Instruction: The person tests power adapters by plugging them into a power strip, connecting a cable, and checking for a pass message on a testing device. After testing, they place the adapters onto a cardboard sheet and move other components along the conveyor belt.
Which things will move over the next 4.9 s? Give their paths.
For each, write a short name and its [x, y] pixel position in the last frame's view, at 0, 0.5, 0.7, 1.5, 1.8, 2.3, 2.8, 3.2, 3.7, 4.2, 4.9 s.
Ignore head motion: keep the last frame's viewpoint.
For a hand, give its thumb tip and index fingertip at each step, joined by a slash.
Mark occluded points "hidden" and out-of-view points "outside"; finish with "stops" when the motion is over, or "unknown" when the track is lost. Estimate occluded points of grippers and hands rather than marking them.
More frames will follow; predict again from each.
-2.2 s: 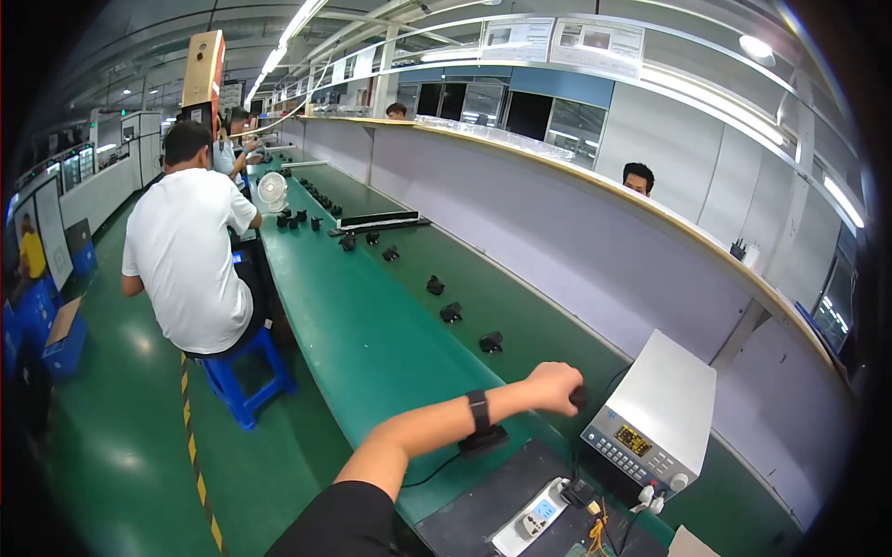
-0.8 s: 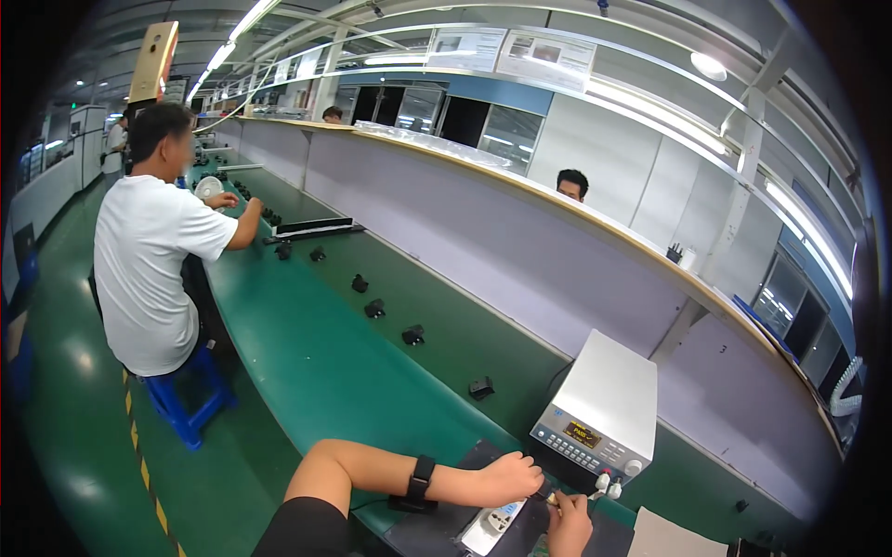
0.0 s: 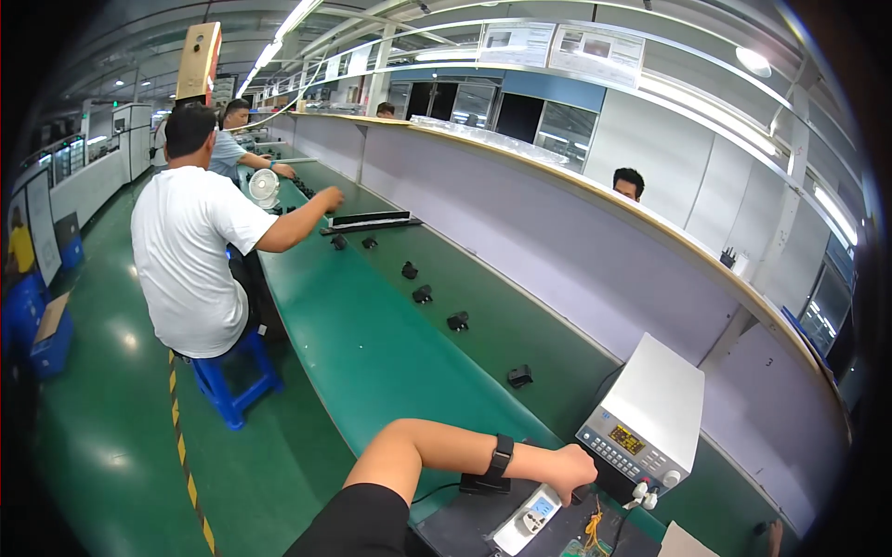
black power adapter: [581, 490] [581, 490] [581, 490] [538, 380] [539, 376] [543, 366] stops
left hand: [556, 504]/[567, 486] [553, 495]/[565, 483] [555, 495]/[569, 481] [530, 396]/[526, 380] [528, 422]/[548, 384] [538, 432]/[538, 444] [542, 438]/[528, 453] [540, 424]/[520, 456] [532, 438]/[512, 455] [533, 432]/[507, 454] [524, 446]/[501, 454]
right hand: outside outside/[544, 556] outside outside outside outside outside stops

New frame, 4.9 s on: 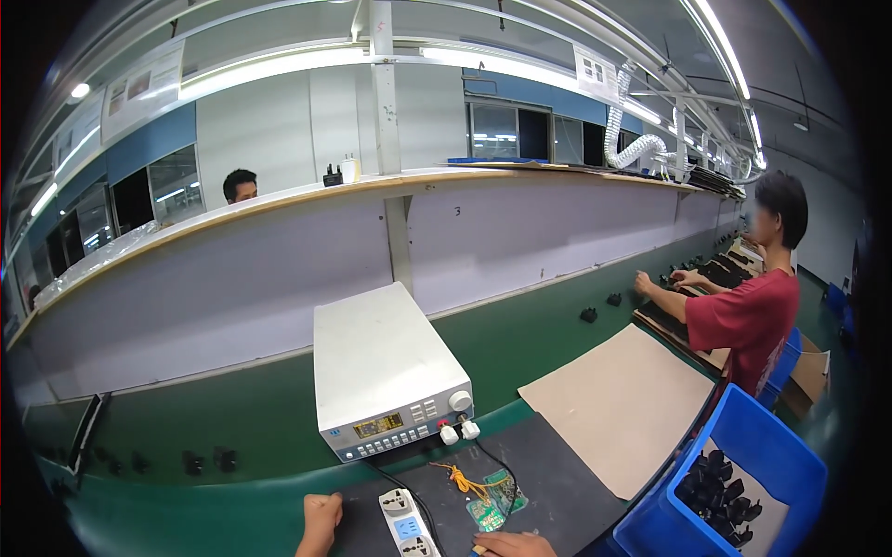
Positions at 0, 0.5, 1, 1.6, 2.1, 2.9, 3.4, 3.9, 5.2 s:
left hand: [338, 496]/[335, 521] [334, 489]/[341, 518] [338, 490]/[348, 517] [341, 490]/[352, 516] stops

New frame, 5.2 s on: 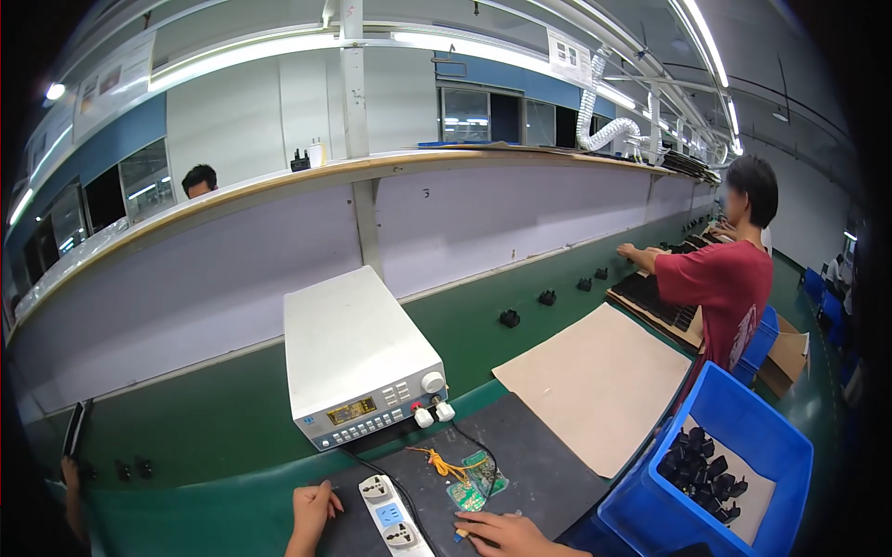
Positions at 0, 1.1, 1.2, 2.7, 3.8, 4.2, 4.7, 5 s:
black power adapter: [509, 317] [522, 296] [519, 291] [373, 479] [371, 487] [387, 487] [379, 479] [379, 479]
black power adapter: [546, 297] [546, 297] [546, 297] [546, 297] [498, 316] [531, 287] [404, 505] [409, 523]
black test cable with yellow USB plug: [461, 532] hidden hidden [424, 470] [433, 448] [433, 448] [413, 465] [406, 471]
left hand: [326, 482]/[340, 508] [329, 490]/[335, 514] [328, 494]/[333, 514] [388, 494]/[374, 466] [382, 510]/[373, 476] [381, 510]/[376, 475] [410, 528]/[397, 486] [413, 542]/[401, 510]
right hand: [473, 540]/[468, 527] [505, 298]/[513, 291] [505, 289]/[511, 286] [420, 480]/[423, 470] [494, 325]/[500, 299] [504, 291]/[510, 287] [412, 467]/[402, 483] [413, 481]/[406, 464]

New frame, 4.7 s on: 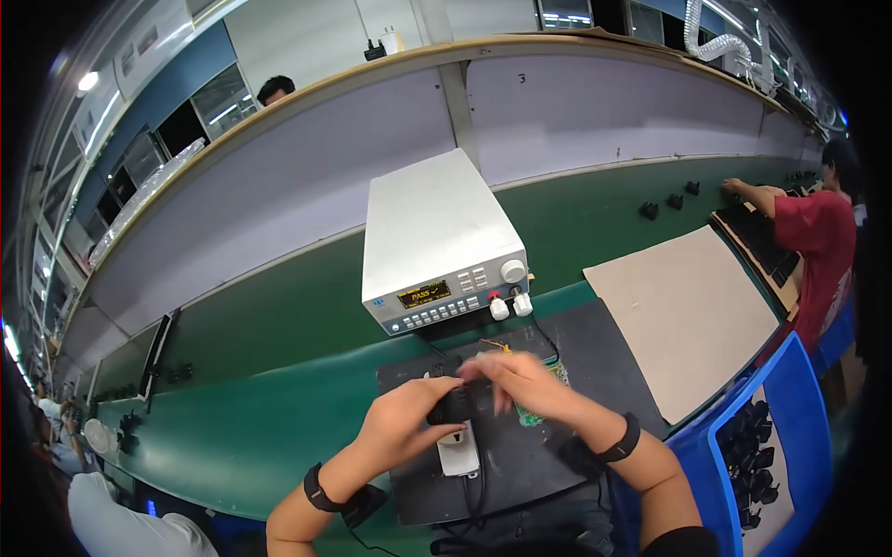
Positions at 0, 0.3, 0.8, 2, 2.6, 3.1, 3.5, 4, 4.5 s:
black power adapter: [446, 369] [446, 369] [446, 369] [316, 337] [259, 319] stops
black power adapter: [449, 407] [456, 425] [466, 425] [459, 427] stops
black power adapter: [648, 210] [648, 210] [648, 210] [648, 210] [617, 222] [483, 370] [442, 366] [450, 370] [449, 370]
black test cable with yellow USB plug: [482, 361] [474, 367] [496, 419] [491, 418] [491, 418] [491, 418] [491, 421] [483, 368] [476, 366]
left hand: [462, 430]/[459, 383] [463, 445]/[460, 408] [464, 448]/[462, 411] [331, 353]/[317, 331] [325, 335]/[312, 290] [475, 384]/[489, 341] [446, 383]/[441, 349] [444, 390]/[445, 356] [449, 400]/[454, 352]
right hand: [478, 363]/[467, 380] [481, 379]/[478, 359] [498, 426]/[493, 414] [599, 323]/[591, 330] [625, 230]/[628, 209] [494, 346]/[472, 353] [490, 434]/[487, 413] [476, 381]/[481, 371] [484, 389]/[492, 373]

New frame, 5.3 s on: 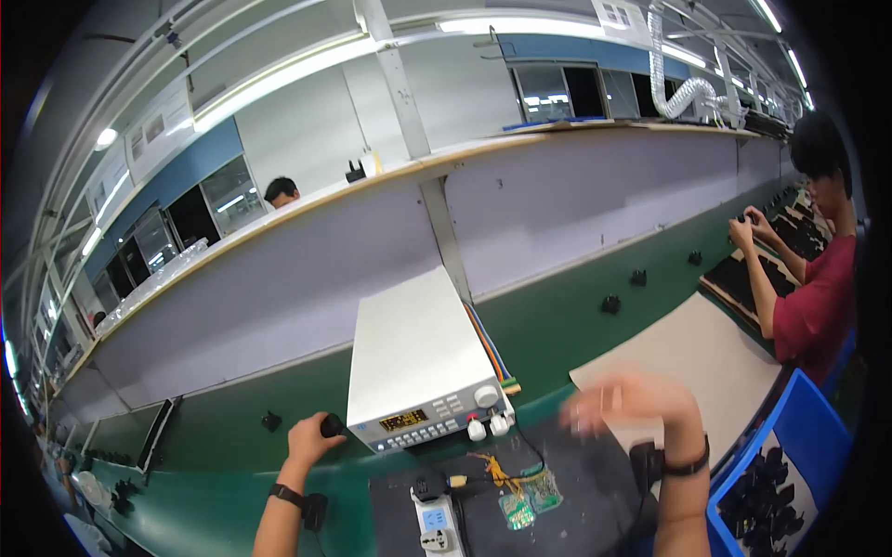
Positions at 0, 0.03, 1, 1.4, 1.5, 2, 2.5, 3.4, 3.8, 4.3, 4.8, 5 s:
black power adapter: [332, 425] [331, 426] [264, 447] stops
black power adapter: [429, 486] [429, 486] [429, 486] [429, 486] [429, 486] [429, 486] [429, 486] [428, 485] [421, 496] [344, 430] [313, 440] [313, 440]
black power adapter: [610, 304] [610, 304] [500, 380] [442, 522] [433, 519] [445, 531] stops
black power adapter: [638, 278] [638, 278] [638, 278] [638, 278] [638, 278] [638, 278] [638, 278] [638, 278] [638, 278] [638, 278] [590, 307] [595, 314]
black test cable with yellow USB plug: [457, 480] [457, 480] [457, 480] [457, 480] [457, 480] [464, 479] [479, 526] [476, 528] [476, 528] [476, 528] hidden hidden
left hand: [344, 443]/[328, 421] [343, 442]/[327, 420] [431, 492]/[414, 455] [443, 531]/[442, 490] [444, 539]/[439, 501] [452, 546]/[445, 515] [449, 547]/[445, 516] [441, 506]/[428, 475] [429, 515]/[418, 484] [357, 446]/[338, 424] [321, 525]/[295, 487] [316, 523]/[290, 486]
right hand: [577, 409]/[571, 407] [575, 358]/[570, 359] [520, 353]/[495, 366] [465, 453]/[434, 479] [467, 469]/[461, 457] [465, 485]/[464, 470] [482, 535]/[476, 521] outside/[507, 552] outside [593, 335]/[601, 311] [596, 317]/[591, 301] [600, 321]/[603, 306]

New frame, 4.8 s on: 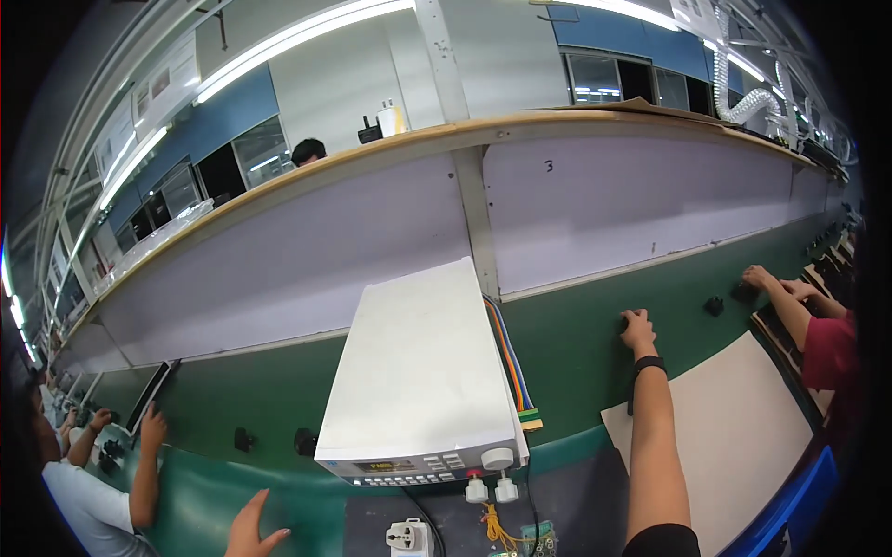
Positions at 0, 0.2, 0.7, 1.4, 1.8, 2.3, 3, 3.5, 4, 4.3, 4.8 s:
black power adapter: [626, 324] [632, 334] outside [400, 527] [413, 528] [417, 524] stops
black test cable with yellow USB plug: hidden hidden hidden outside [472, 548] [447, 517] [452, 518] [448, 511] [439, 512] [440, 512] [450, 521]
left hand: [288, 535]/[264, 491] [282, 533]/[257, 491] outside [414, 535]/[417, 496] [419, 538]/[422, 501] [420, 540]/[422, 495] [423, 531]/[425, 494] [421, 532]/[425, 499] [417, 532]/[419, 500] [418, 533]/[422, 499] outside
right hand: [627, 332]/[623, 312] [631, 338]/[636, 322] outside/[424, 551] outside outside/[472, 543] [449, 523]/[448, 511] [453, 522]/[452, 511] [451, 519]/[449, 506] [439, 521]/[437, 508] [438, 526]/[436, 506] outside

